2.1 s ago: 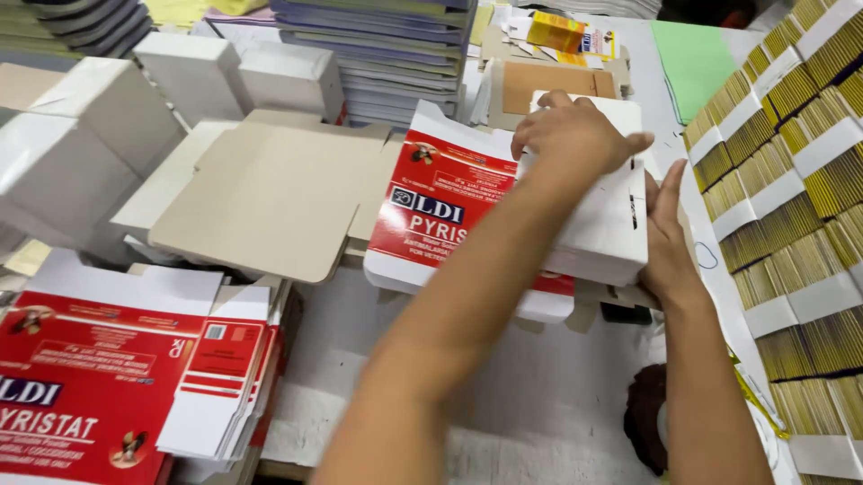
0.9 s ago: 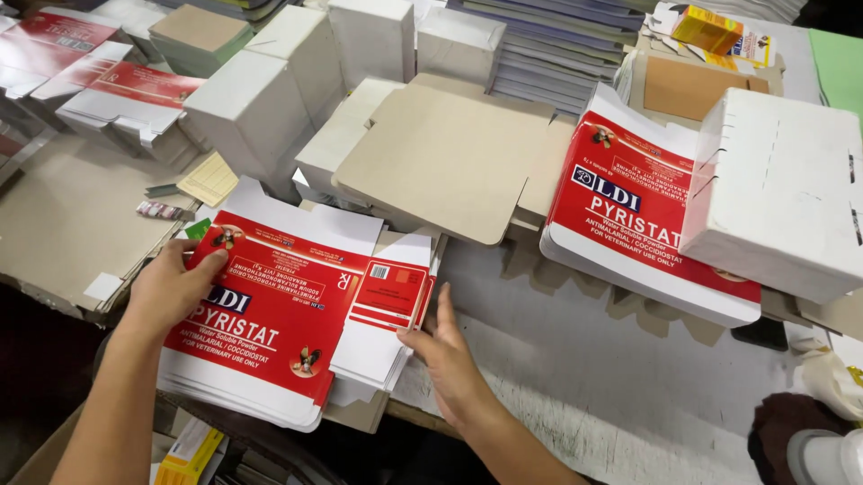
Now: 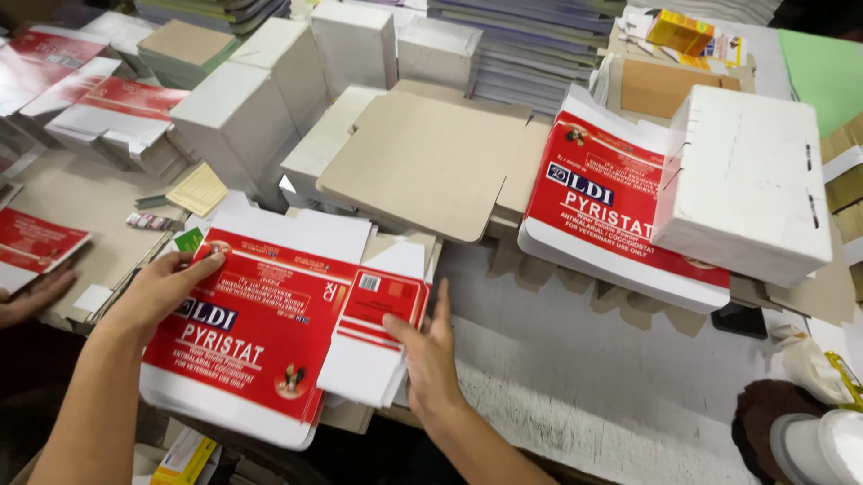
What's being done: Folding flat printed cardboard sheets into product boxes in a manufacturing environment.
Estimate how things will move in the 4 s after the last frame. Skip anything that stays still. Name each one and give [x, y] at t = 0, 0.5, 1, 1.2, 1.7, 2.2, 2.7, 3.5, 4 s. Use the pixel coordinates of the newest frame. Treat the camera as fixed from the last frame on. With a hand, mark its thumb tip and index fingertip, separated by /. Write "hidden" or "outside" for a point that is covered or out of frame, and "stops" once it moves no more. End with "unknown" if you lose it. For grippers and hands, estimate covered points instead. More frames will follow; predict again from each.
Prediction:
stack of flat red cartons: [270, 323] [368, 392] [611, 396] [640, 401] [639, 386] [595, 387] [406, 101] [430, 132] [430, 132]
stack of flat red cartons: hidden [301, 301] [301, 301] [301, 301] [301, 301] [301, 301] [301, 301] [301, 301] [283, 314]
left hand: [219, 257]/[200, 265] [249, 341]/[270, 330] [493, 359]/[468, 299] [510, 374]/[473, 296] [516, 375]/[499, 317] [461, 379]/[437, 339] [312, 33]/[315, 52] [223, 141]/[216, 125] [215, 253]/[203, 274]
right hand: [389, 317]/[447, 288] [524, 445]/[528, 400] [699, 484]/[710, 436] [793, 469]/[823, 411] [707, 450]/[778, 398] [697, 442]/[759, 402] [607, 74]/[692, 32] [513, 344]/[510, 304] [420, 368]/[436, 308]

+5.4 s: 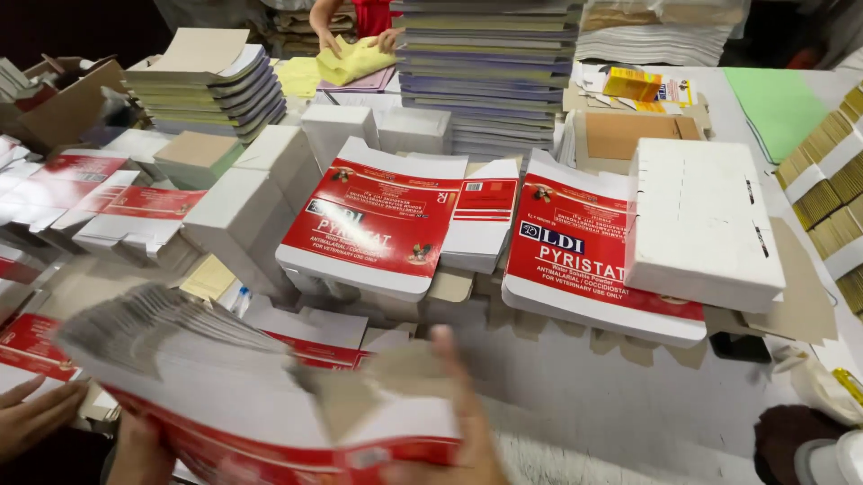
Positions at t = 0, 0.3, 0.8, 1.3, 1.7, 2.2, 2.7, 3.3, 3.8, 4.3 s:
stack of flat red cartons: [276, 404] [547, 428] [581, 407] [429, 197] [418, 210] [385, 213] stops
stack of flat red cartons: [324, 344] [324, 344] [324, 344] [324, 344] [324, 344] [324, 344] [324, 344] [279, 392] [251, 453] [496, 432]
left hand: [164, 393]/[180, 377] [412, 436]/[378, 390] [472, 430]/[454, 397] [315, 164]/[321, 181] [352, 176]/[332, 194] [227, 281]/[207, 263] outside [251, 441]/[266, 425] [311, 434]/[297, 401] [394, 433]/[381, 372]
right hand: [386, 467]/[436, 338] [664, 460]/[699, 401] [661, 454]/[720, 397] [560, 164]/[595, 124] [512, 174]/[557, 138] [547, 232]/[608, 178] [451, 406]/[456, 362] outside/[421, 432] [418, 444]/[408, 422] [632, 470]/[651, 428]

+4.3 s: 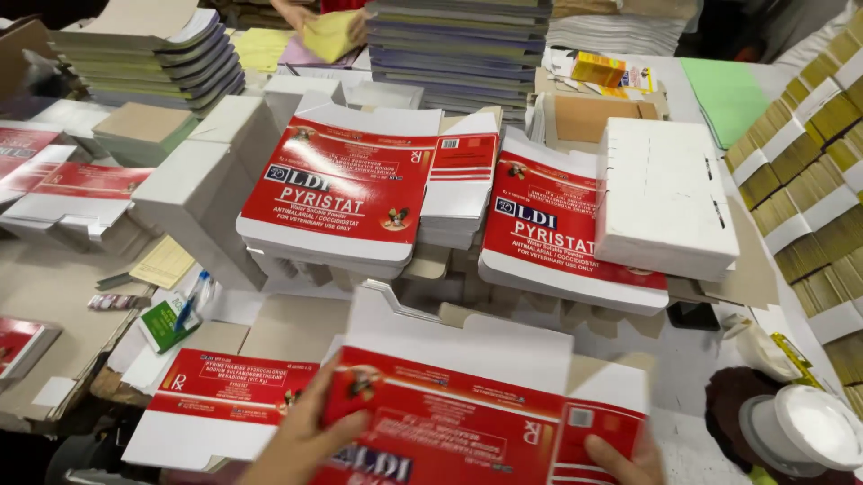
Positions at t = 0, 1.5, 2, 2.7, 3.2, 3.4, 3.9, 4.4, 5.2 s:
stack of flat red cartons: [465, 411] [565, 179] [495, 183] stops
thin stack of flat red cartons: [229, 384] [229, 384] [229, 384] [265, 425] [354, 443] [467, 410] [514, 427] [527, 405] [617, 141]
left hand: [361, 418]/[347, 357] [469, 160]/[459, 161] [266, 165]/[251, 140] [175, 410]/[177, 423] unknown
right hand: [595, 440]/[611, 400] [671, 155]/[735, 118] [769, 222]/[825, 178] [386, 414]/[408, 365] [470, 450]/[471, 419] [548, 434]/[570, 385] unknown

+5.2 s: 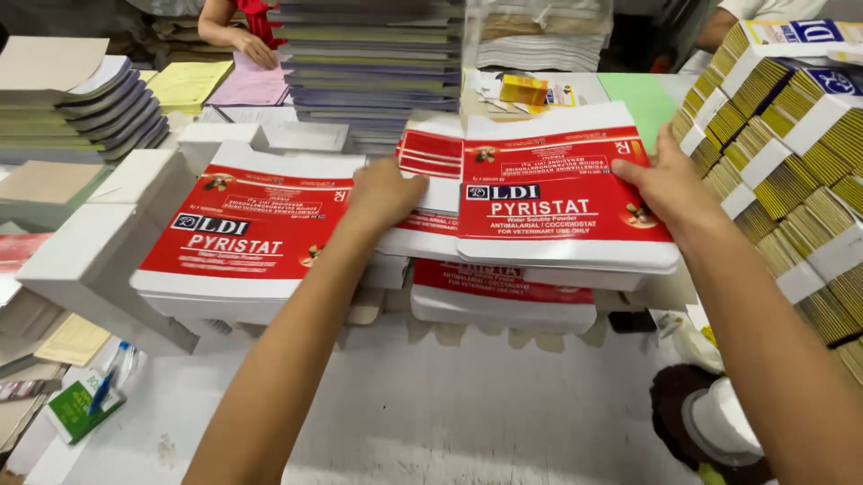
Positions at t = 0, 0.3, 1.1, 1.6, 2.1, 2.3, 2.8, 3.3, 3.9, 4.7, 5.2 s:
thin stack of flat red cartons: [533, 189] [533, 199] [534, 231] [536, 266] stops
single red Pyristat carton: hidden hidden [530, 233] outside outside outside outside outside outside outside outside
left hand: [423, 175]/[402, 170] [445, 215]/[396, 164] [396, 278]/[365, 210] [451, 480]/[432, 433] outside [436, 484]/[450, 470] outside outside/[477, 463] outside/[386, 446] [427, 480]/[434, 476] [411, 481]/[410, 462]
right hand: [620, 168]/[683, 122] [613, 171]/[659, 112] [682, 189]/[760, 122] outside/[687, 438] outside/[598, 436] outside/[629, 399] [577, 443]/[641, 384] outside/[512, 450] [563, 475]/[587, 424] outside/[605, 435] [564, 443]/[578, 407]

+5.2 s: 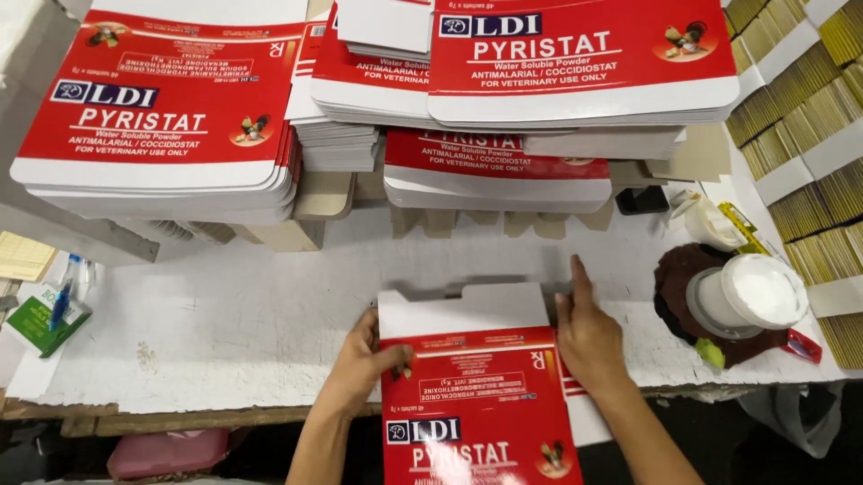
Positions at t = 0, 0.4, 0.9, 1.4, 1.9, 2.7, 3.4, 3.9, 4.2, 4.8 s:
left hand: [407, 345]/[404, 329] [425, 363]/[397, 324] [437, 375]/[396, 332] [430, 378]/[393, 334] [426, 375]/[389, 331] [430, 377]/[393, 334] [435, 373]/[390, 332] [437, 375]/[391, 333] [415, 363]/[392, 337] [406, 359]/[410, 333]
right hand: [561, 302]/[577, 267] [585, 322]/[613, 281] [576, 349]/[617, 286] [709, 315]/[789, 269] [707, 307]/[746, 284] [583, 338]/[589, 294] [483, 350]/[474, 311] [449, 348]/[439, 321] [538, 329]/[561, 276] [551, 343]/[568, 282]

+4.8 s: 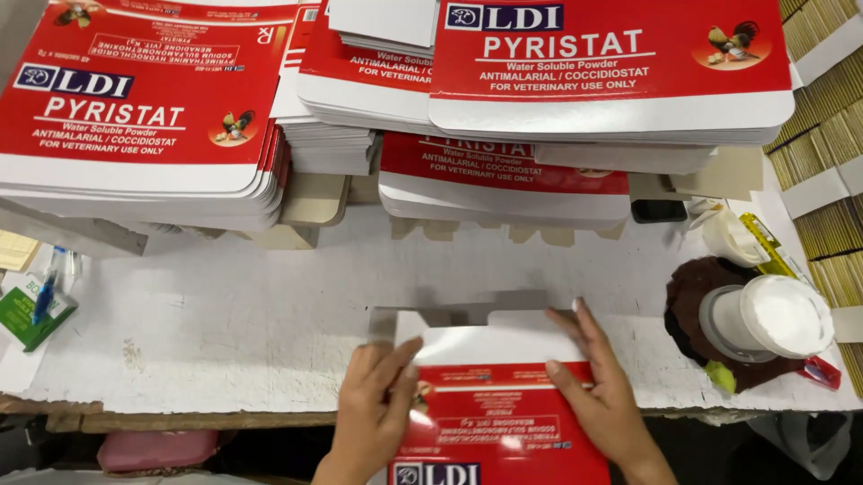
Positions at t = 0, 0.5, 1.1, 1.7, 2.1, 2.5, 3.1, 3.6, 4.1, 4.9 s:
single red Pyristat carton: [496, 418] [501, 423] [492, 422] [482, 402] [492, 412] [492, 424] [464, 405] [462, 402] [451, 415] [458, 401]
left hand: [412, 369]/[417, 342] [412, 379]/[415, 349] [400, 365]/[401, 370] [477, 372]/[419, 308] [426, 374]/[445, 364] [464, 384]/[429, 346] [476, 358]/[466, 318] [443, 384]/[404, 324] [470, 404]/[467, 354] [470, 389]/[464, 343]
right hand: [564, 359]/[585, 294] [585, 346]/[582, 305] [547, 331]/[546, 298] [578, 341]/[648, 289] [589, 352]/[611, 288] [597, 342]/[590, 298] [539, 332]/[556, 285] [524, 330]/[549, 281] [523, 372]/[549, 324] [655, 5]/outside

